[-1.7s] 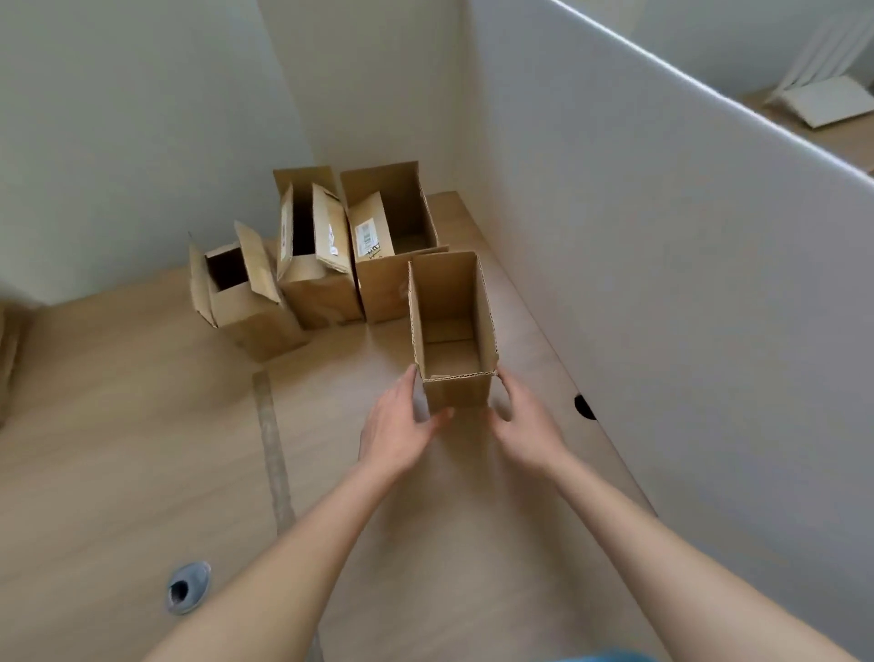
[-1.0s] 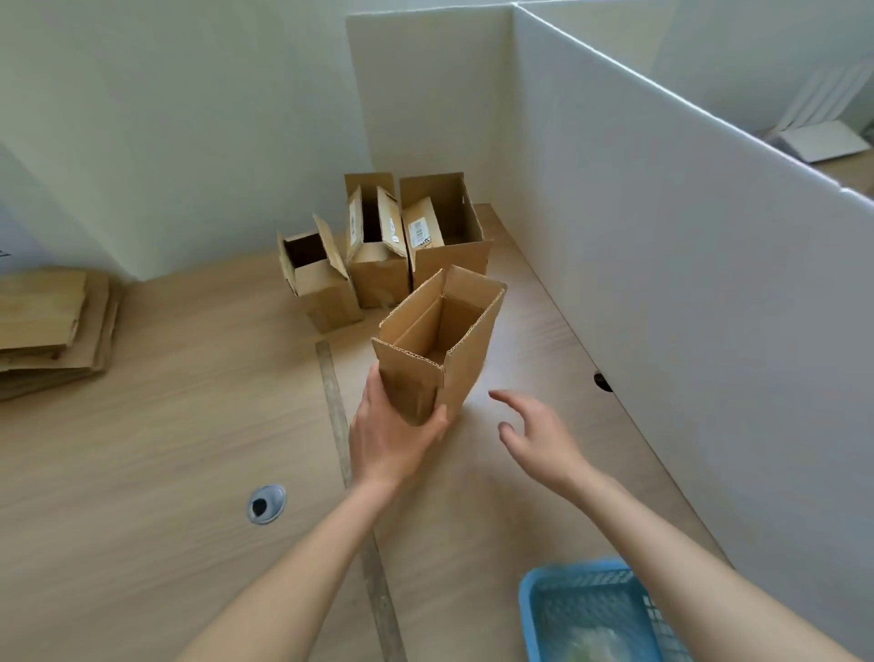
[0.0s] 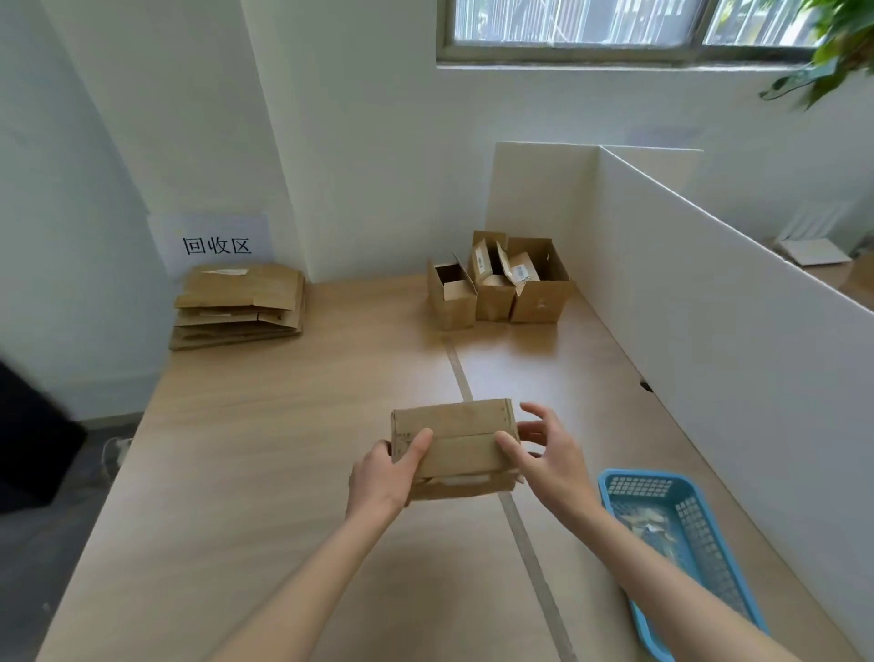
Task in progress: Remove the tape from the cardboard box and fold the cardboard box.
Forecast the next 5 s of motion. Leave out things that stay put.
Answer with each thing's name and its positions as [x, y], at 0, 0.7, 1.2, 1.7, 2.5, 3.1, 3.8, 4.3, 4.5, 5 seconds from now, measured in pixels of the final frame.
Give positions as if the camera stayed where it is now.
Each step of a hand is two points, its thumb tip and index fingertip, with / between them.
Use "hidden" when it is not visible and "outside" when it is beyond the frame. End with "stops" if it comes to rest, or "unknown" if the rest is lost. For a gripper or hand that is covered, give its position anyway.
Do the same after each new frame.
small brown cardboard box: [455, 448] [451, 536] [450, 551] [459, 571] [459, 573] [458, 581] [459, 585] stops
strip of clear packing tape: hidden [495, 514] [495, 514] [494, 547] [489, 548] [493, 561] [492, 568] stops
left hand: [428, 430]/[408, 463] [472, 568]/[452, 501] [469, 562]/[446, 498] [472, 593]/[460, 522] [460, 597]/[461, 527] [492, 589]/[467, 516] [493, 593]/[472, 522] stops
right hand: [499, 434]/[518, 405] [497, 548]/[497, 520] [508, 547]/[509, 552] [512, 529]/[512, 528] [506, 543]/[502, 544] [522, 558]/[516, 513] [513, 577]/[505, 569] [508, 588]/[509, 545] [509, 591]/[509, 552] [513, 582]/[510, 561]

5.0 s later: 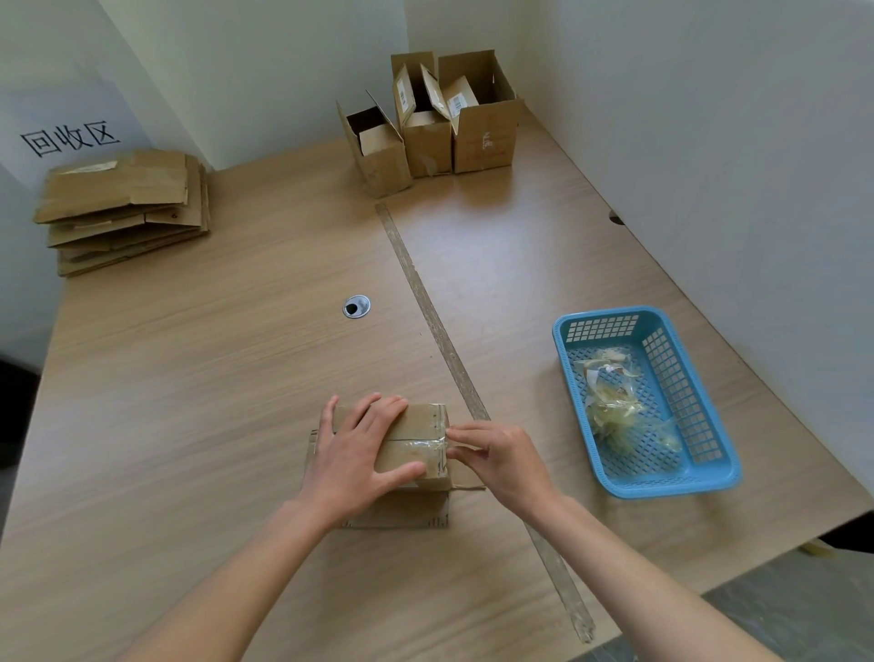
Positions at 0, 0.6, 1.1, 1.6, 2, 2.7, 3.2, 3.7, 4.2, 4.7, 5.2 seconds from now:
strip of clear packing tape: [430, 444] [416, 441] [419, 429] [422, 412] [415, 419] [425, 438] [416, 449] stops
left hand: [423, 462]/[405, 400] [422, 463]/[403, 399] [421, 456]/[403, 393] [408, 457]/[395, 380] [400, 466]/[388, 386] [420, 478]/[400, 398] [410, 489]/[400, 406] [415, 484]/[402, 404] [415, 483]/[403, 401] [416, 480]/[404, 401] [413, 487]/[404, 404]
right hand: [449, 448]/[445, 429] [433, 438]/[433, 434] [439, 422]/[434, 420] [434, 445]/[435, 411] [421, 435]/[432, 420] [447, 445]/[443, 442] [470, 430]/[473, 433] [439, 469]/[448, 448] [444, 452]/[446, 448] [444, 451]/[444, 443] [452, 440]/[449, 437]

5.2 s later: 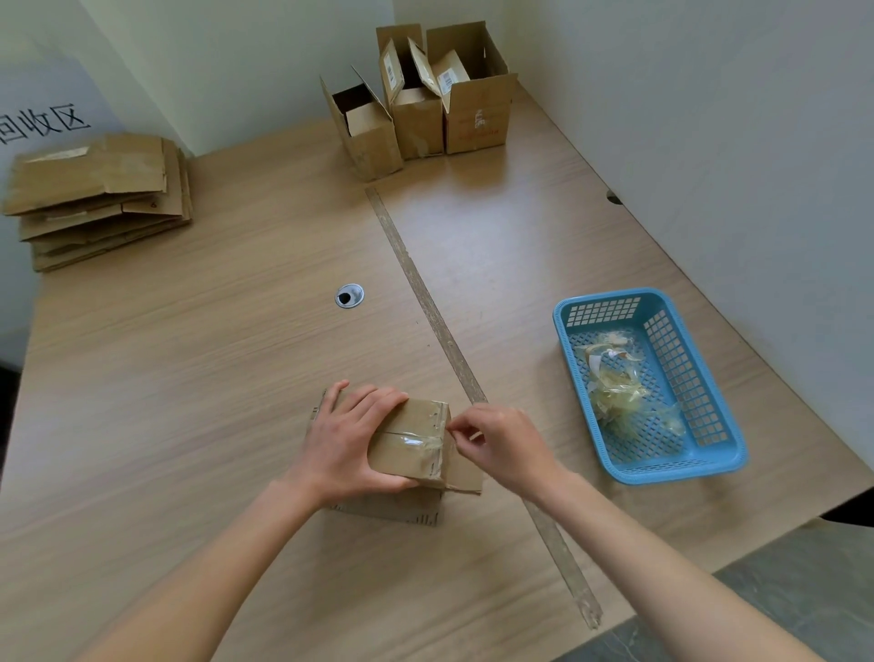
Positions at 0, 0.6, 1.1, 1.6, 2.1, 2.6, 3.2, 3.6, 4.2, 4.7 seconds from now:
small brown cardboard box: [389, 455] [390, 452] [389, 452] [388, 452] [388, 451] [392, 407] [385, 399] [397, 411] [403, 409] [398, 402]
strip of clear packing tape: [423, 441] [424, 441] [424, 439] [423, 440] [425, 436] [411, 411] [397, 403] [408, 407] [488, 336] [467, 370]
left hand: [416, 481]/[404, 395] [418, 477]/[403, 394] [417, 476]/[403, 394] [417, 478]/[403, 394] [415, 475]/[402, 393] [385, 440]/[393, 363] [396, 431]/[363, 372] [416, 440]/[397, 366] [395, 458]/[412, 369] [373, 443]/[401, 368]
right hand: [455, 431]/[451, 429] [446, 451]/[446, 442] [450, 447]/[454, 445] [453, 455]/[453, 433] [463, 438]/[454, 436] [442, 401]/[442, 399] [412, 408]/[420, 409] [409, 411]/[418, 419] [518, 303]/[526, 302] [568, 274]/[571, 257]

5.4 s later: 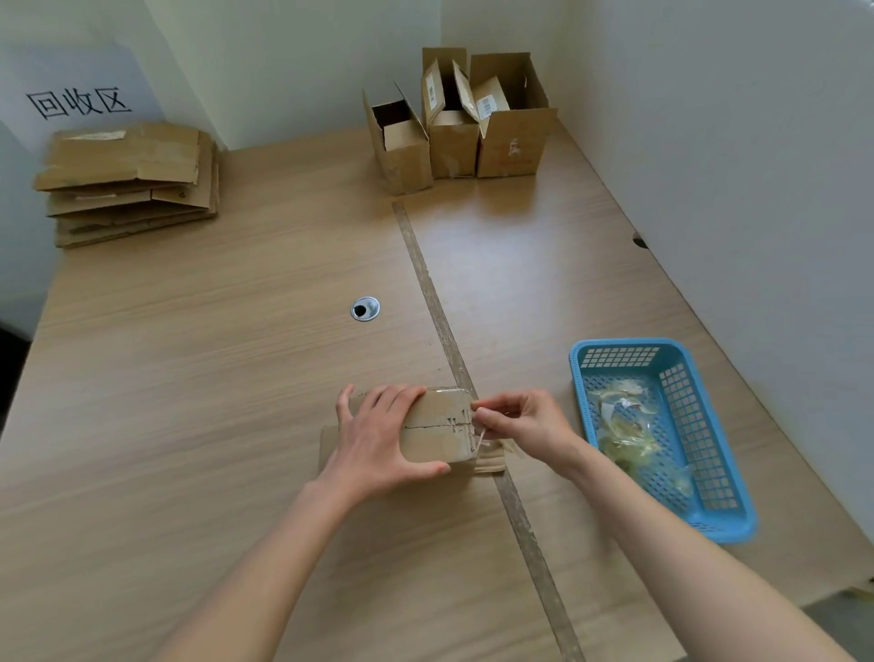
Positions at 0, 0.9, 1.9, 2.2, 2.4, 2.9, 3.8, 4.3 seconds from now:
small brown cardboard box: [412, 433] [412, 433] [407, 417] stops
strip of clear packing tape: [479, 423] [497, 421] [468, 397] [469, 390] [466, 390] [463, 377] stops
left hand: [449, 467]/[424, 389] [450, 477]/[424, 388] [440, 422]/[425, 357] [439, 411]/[426, 353] [437, 410]/[424, 353] [440, 409]/[423, 350] [441, 416]/[422, 350] [440, 422]/[422, 353]
right hand: [477, 417]/[472, 409] [477, 471]/[466, 443] [464, 416]/[475, 410] [468, 406]/[477, 403] [469, 403]/[473, 400] [457, 403]/[450, 383] [467, 403]/[463, 399] [474, 401]/[463, 404]

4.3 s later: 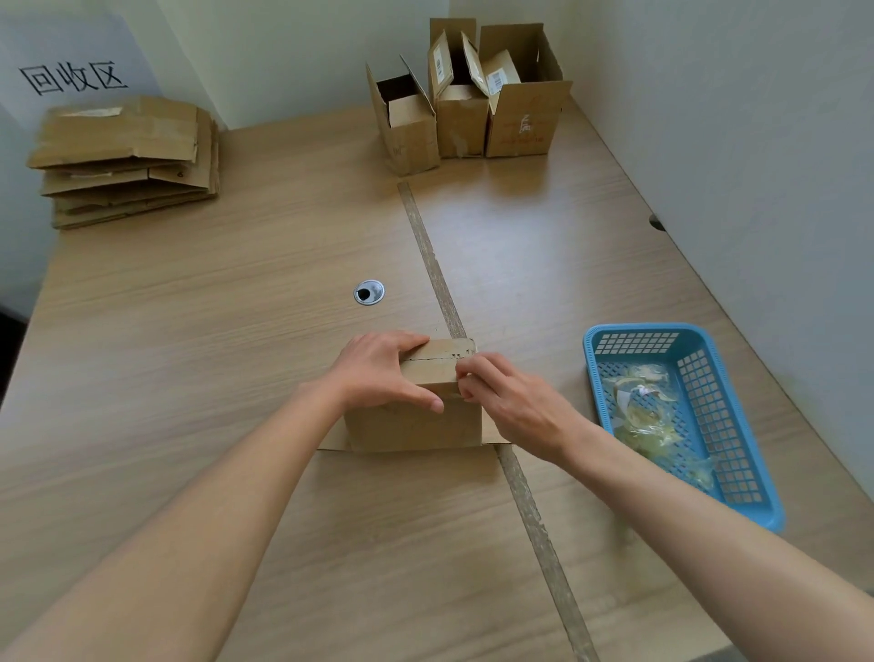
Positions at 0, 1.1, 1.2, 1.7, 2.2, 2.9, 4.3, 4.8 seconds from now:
small brown cardboard box: [414, 397] [426, 435] [428, 436] [417, 451] [419, 450] [418, 450] [389, 407] [401, 454]
strip of clear packing tape: [468, 366] [482, 402] [481, 402] [517, 387] [611, 399] [658, 371] stops
left hand: [449, 408]/[429, 336] [443, 486]/[437, 388] [460, 468]/[439, 385] [476, 494]/[457, 424] [482, 474]/[456, 417] [484, 462]/[455, 410] [330, 384]/[311, 354] [305, 522]/[346, 490]
right hand: [484, 385]/[473, 389] [497, 402]/[486, 383] [488, 437]/[482, 395] [540, 387]/[533, 386] [610, 403]/[615, 391] [633, 429]/[626, 416] [439, 407]/[444, 352] [469, 503]/[419, 485]

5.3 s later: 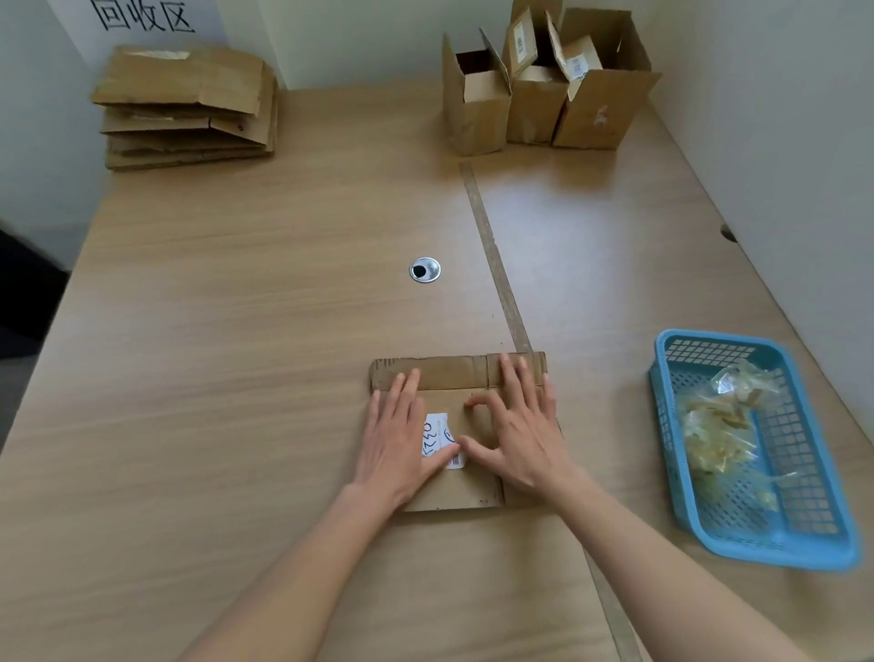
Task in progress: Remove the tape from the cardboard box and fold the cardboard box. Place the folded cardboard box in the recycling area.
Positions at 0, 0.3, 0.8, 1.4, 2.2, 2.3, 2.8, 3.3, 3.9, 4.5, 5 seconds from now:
small brown cardboard box: [457, 431] [463, 433] [468, 434] [443, 478] outside outside outside outside outside [176, 96] [189, 107]
left hand: [456, 441]/[421, 412] [452, 439]/[429, 387] [448, 435]/[412, 381] [427, 507]/[368, 440] outside outside outside outside outside [167, 97]/[161, 80] [190, 119]/[194, 99]
right hand: [461, 437]/[475, 406] [468, 426]/[473, 379] [495, 425]/[506, 371] [488, 480]/[495, 431] outside outside outside outside [45, 2]/outside [185, 85]/[231, 87] [199, 102]/[218, 82]

